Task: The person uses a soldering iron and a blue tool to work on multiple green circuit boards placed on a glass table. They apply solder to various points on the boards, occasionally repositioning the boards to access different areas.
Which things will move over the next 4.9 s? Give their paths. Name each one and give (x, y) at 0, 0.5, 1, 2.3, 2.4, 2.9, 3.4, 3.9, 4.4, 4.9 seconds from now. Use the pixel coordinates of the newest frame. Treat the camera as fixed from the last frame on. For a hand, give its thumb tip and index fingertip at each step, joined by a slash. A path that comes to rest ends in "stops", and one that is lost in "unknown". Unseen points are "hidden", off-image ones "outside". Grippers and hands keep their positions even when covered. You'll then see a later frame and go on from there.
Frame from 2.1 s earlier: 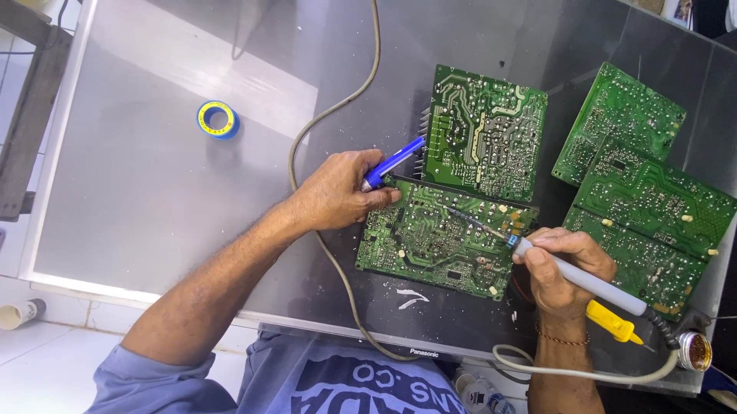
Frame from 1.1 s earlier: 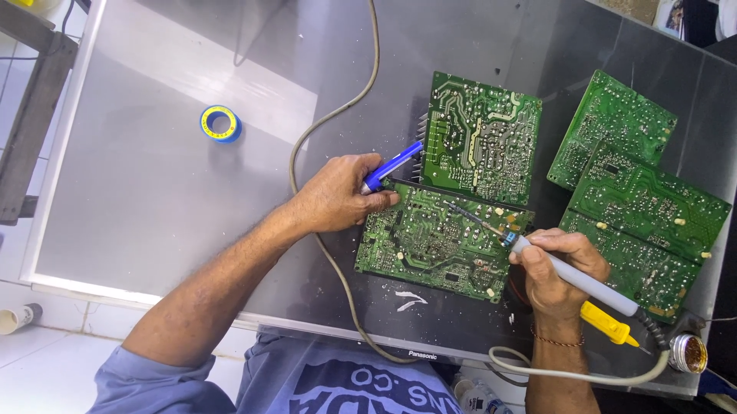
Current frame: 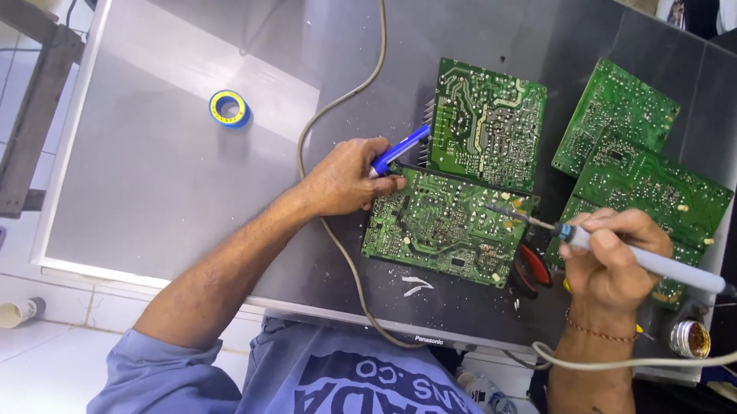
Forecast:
grey soldering iron: (622, 252) (599, 264) (655, 253) outside (714, 167) (636, 215) (628, 237) (612, 235) (604, 235) (604, 234)
blue and silver desoldering pump: (381, 164) (377, 163) (379, 156) (409, 154) (403, 152) (404, 156) (394, 155) (390, 161) (390, 160) (388, 155)
left hand: (409, 184)/(383, 178) (406, 182)/(381, 176) (401, 183)/(378, 176) (428, 180)/(420, 167) (420, 177)/(408, 161) (413, 179)/(409, 156) (416, 181)/(402, 166) (417, 179)/(391, 176) (414, 175)/(398, 178) (416, 177)/(403, 171)
right hand: (596, 232)/(591, 227) (564, 261)/(582, 237) (612, 223)/(613, 227) (708, 109)/(712, 99) (651, 130)/(658, 118) (587, 192)/(579, 184) (596, 217)/(595, 211) (580, 218)/(581, 211) (562, 222)/(562, 213) (565, 213)/(567, 209)

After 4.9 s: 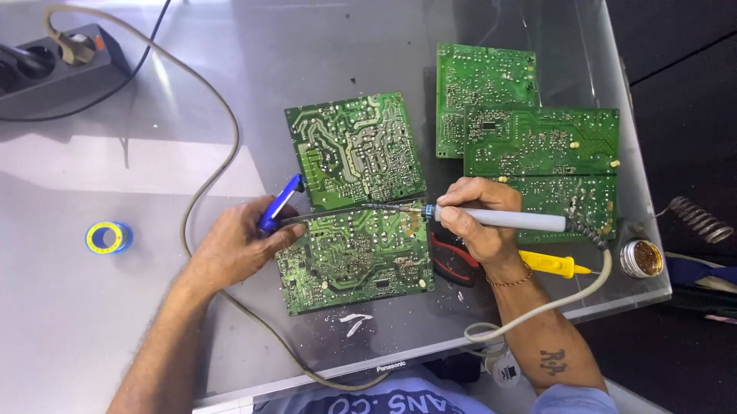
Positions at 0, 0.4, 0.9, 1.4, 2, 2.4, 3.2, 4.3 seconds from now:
grey soldering iron: (481, 216) (481, 216) (516, 203) (610, 174) (596, 172) (587, 170) (567, 174) (518, 188)
blue and silver desoldering pump: (269, 217) (240, 202) (280, 128) (425, 76) (420, 76) (383, 63) (257, 111) (282, 220)
small green circuit board with yellow reverse side: (486, 101) (486, 101) (486, 101) (487, 104) (478, 94) (441, 72) (361, 79) (409, 156)
left hand: (302, 227)/(295, 223) (278, 200)/(267, 196) (335, 130)/(311, 158) (430, 90)/(434, 81) (443, 79)/(430, 65) (411, 58)/(388, 30) (294, 89)/(273, 78) (298, 168)/(332, 176)
right hand: (441, 210)/(444, 204) (442, 209)/(444, 206) (490, 181)/(500, 162) (608, 147)/(604, 132) (592, 142)/(588, 131) (579, 143)/(579, 131) (567, 163)/(557, 129) (464, 183)/(505, 150)

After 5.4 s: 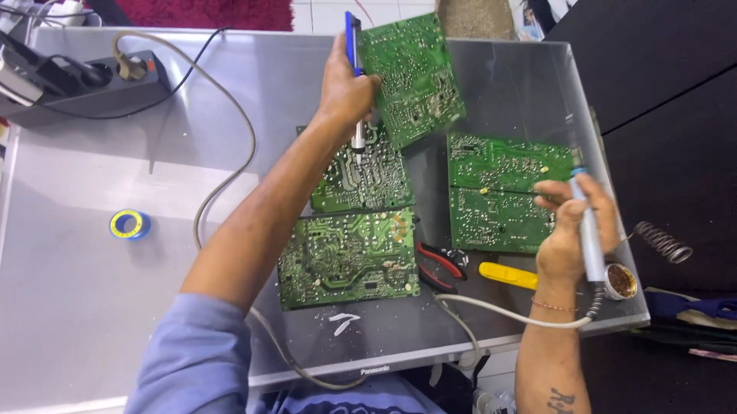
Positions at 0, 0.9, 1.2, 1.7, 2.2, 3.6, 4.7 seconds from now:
grey soldering iron: (584, 207) (564, 210) (559, 210) (560, 213) (514, 249) (474, 258) (471, 258)
blue and silver desoldering pump: (357, 87) (404, 78) (402, 82) (334, 85) (263, 188) (272, 219) (272, 220)
small green circuit board with yellow reverse side: (411, 79) (449, 121) stops
left hand: (375, 80)/(349, 27) (407, 108)/(408, 83) (407, 117)/(406, 95) (363, 106)/(353, 82) (291, 201)/(273, 192) (299, 230)/(273, 232) (300, 231)/(271, 232)
right hand: (578, 203)/(578, 175) (556, 204)/(554, 182) (551, 206)/(552, 182) (545, 205)/(562, 178) (509, 257)/(504, 221) (451, 244)/(454, 240) (446, 247)/(451, 242)

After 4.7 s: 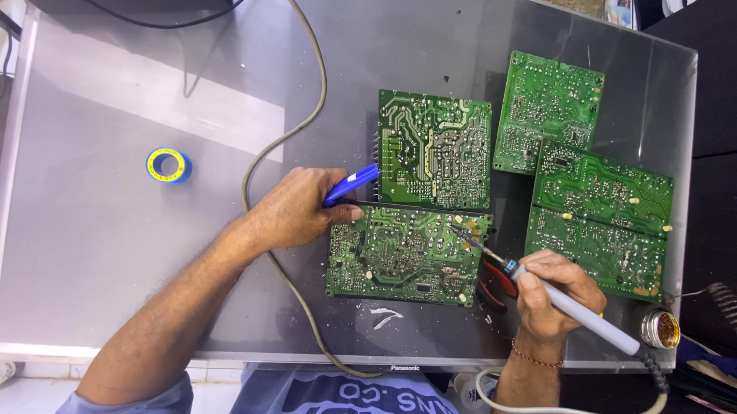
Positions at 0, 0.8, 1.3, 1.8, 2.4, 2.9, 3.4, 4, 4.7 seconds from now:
grey soldering iron: (553, 293) (555, 293) (555, 294) (555, 294) (553, 295) (555, 295) (553, 295) (554, 294) (581, 304)
right hand: (524, 271)/(533, 268) (530, 272)/(535, 269) (529, 272)/(534, 268) (530, 273)/(533, 268) (529, 273)/(532, 268) (531, 273)/(535, 269) (528, 273)/(533, 269) (530, 272)/(535, 268) (559, 282)/(563, 282)

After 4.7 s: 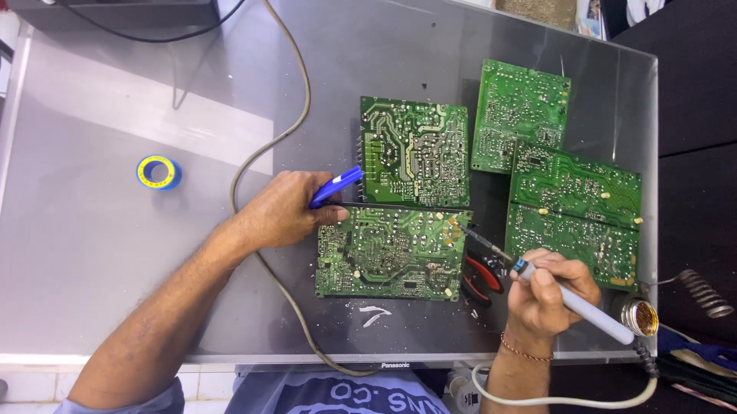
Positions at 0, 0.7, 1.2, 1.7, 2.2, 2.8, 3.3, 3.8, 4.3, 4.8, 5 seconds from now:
right hand: (538, 272)/(541, 272) (531, 263)/(537, 263) (529, 260)/(536, 262) (530, 266)/(536, 266) (528, 273)/(534, 271) (525, 274)/(531, 274) (526, 274)/(531, 274) (530, 270)/(536, 272) stops

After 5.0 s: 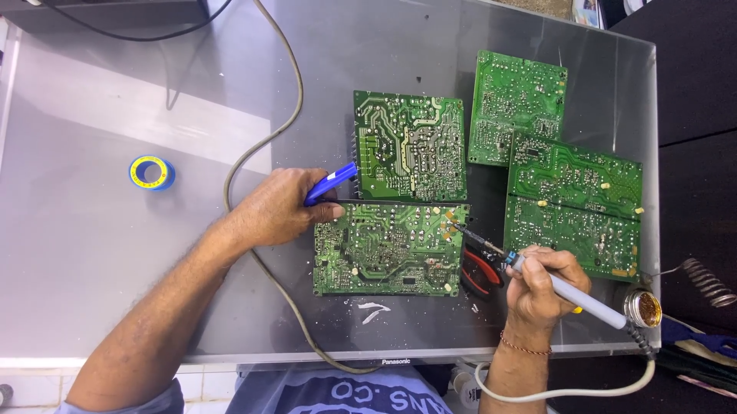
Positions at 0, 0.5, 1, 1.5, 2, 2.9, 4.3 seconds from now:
grey soldering iron: (549, 281) (551, 280) (555, 275) (554, 273) (560, 270) (554, 274) (551, 277)
right hand: (527, 261)/(534, 265) (530, 261)/(536, 264) (536, 256)/(541, 260) (536, 256)/(539, 256) (537, 250)/(541, 250) (536, 257)/(541, 257) (532, 260)/(535, 259)

